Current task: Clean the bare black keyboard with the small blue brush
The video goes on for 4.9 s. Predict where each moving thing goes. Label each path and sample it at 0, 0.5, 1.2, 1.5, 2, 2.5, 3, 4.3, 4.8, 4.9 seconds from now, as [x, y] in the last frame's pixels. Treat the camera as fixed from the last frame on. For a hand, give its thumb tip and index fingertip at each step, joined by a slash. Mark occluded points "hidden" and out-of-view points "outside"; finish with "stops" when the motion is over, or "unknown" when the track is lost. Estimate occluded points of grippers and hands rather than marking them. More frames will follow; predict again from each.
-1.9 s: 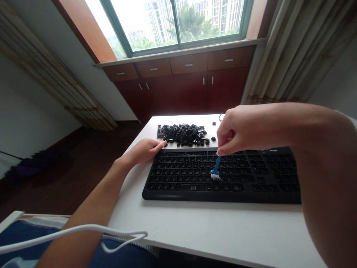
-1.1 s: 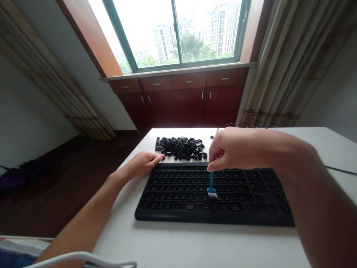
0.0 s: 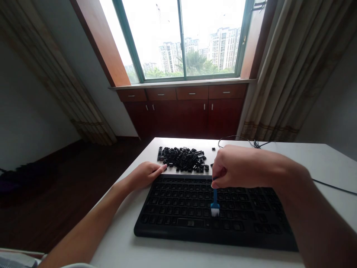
small blue brush: [215, 202] [212, 189] [217, 183] [219, 199] [217, 198] [209, 194] [210, 193] [215, 194] stops
right hand: [218, 184]/[232, 184] [218, 181]/[227, 183] [226, 179]/[233, 182] [225, 189]/[231, 188] [223, 185]/[235, 184] [217, 183]/[230, 185] [215, 180]/[222, 180] [223, 181]/[236, 183] [219, 185]/[234, 185] [221, 183]/[233, 183]

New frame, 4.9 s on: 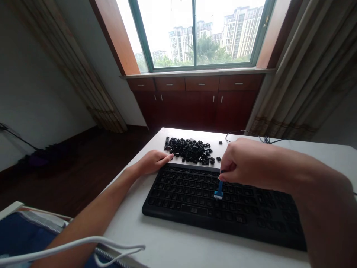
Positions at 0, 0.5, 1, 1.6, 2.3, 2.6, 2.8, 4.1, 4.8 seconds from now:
small blue brush: [220, 188] [220, 182] [216, 175] [214, 176] [218, 170] [213, 172] [216, 176] [212, 169] [210, 151]
right hand: [227, 176]/[241, 177] [230, 172]/[240, 175] [226, 168]/[234, 171] [225, 166]/[227, 168] [226, 161]/[231, 163] [224, 165]/[237, 169] [225, 165]/[233, 167] [224, 163]/[235, 168] [221, 148]/[233, 156]

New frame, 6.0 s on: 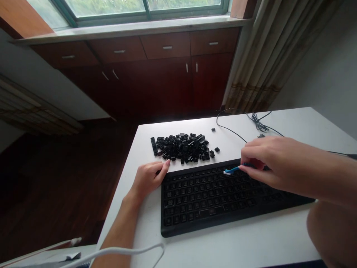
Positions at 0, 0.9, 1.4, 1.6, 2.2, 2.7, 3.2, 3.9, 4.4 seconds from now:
small blue brush: [233, 170] [238, 172] [236, 179] [237, 173] [236, 172] [237, 172] [238, 166] [240, 156] [236, 167]
right hand: [247, 166]/[253, 171] [248, 160]/[248, 163] [243, 166]/[251, 167] [243, 162]/[248, 162] [241, 162]/[246, 163] [244, 159]/[248, 160] [251, 151]/[257, 156] [250, 152]/[254, 155] [247, 153]/[254, 158]

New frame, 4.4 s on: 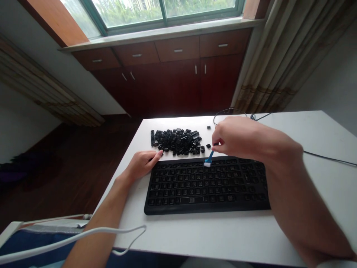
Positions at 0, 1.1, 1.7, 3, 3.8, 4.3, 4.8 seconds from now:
small blue brush: [210, 158] [176, 164] [161, 164] [212, 152] [216, 154] [226, 146] [218, 150]
right hand: [221, 147]/[228, 151] [180, 154]/[191, 161] [168, 154]/[179, 163] [222, 145]/[233, 150] [222, 145]/[234, 150] [228, 142]/[240, 146] [227, 146]/[241, 149]

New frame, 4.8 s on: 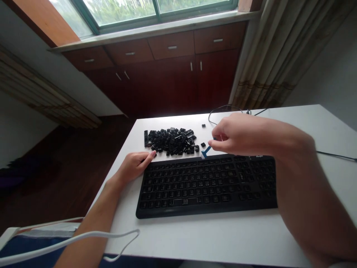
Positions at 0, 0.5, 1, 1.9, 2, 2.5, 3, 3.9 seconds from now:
small blue brush: [208, 150] [213, 153] [211, 154] [215, 155] [214, 155] [210, 145] [214, 155] [216, 154]
right hand: [217, 145]/[232, 149] [218, 144]/[233, 148] [218, 146]/[232, 149] [220, 147]/[223, 150] [221, 147]/[224, 152] [216, 141]/[227, 147] [219, 147]/[225, 152] [221, 146]/[225, 151]

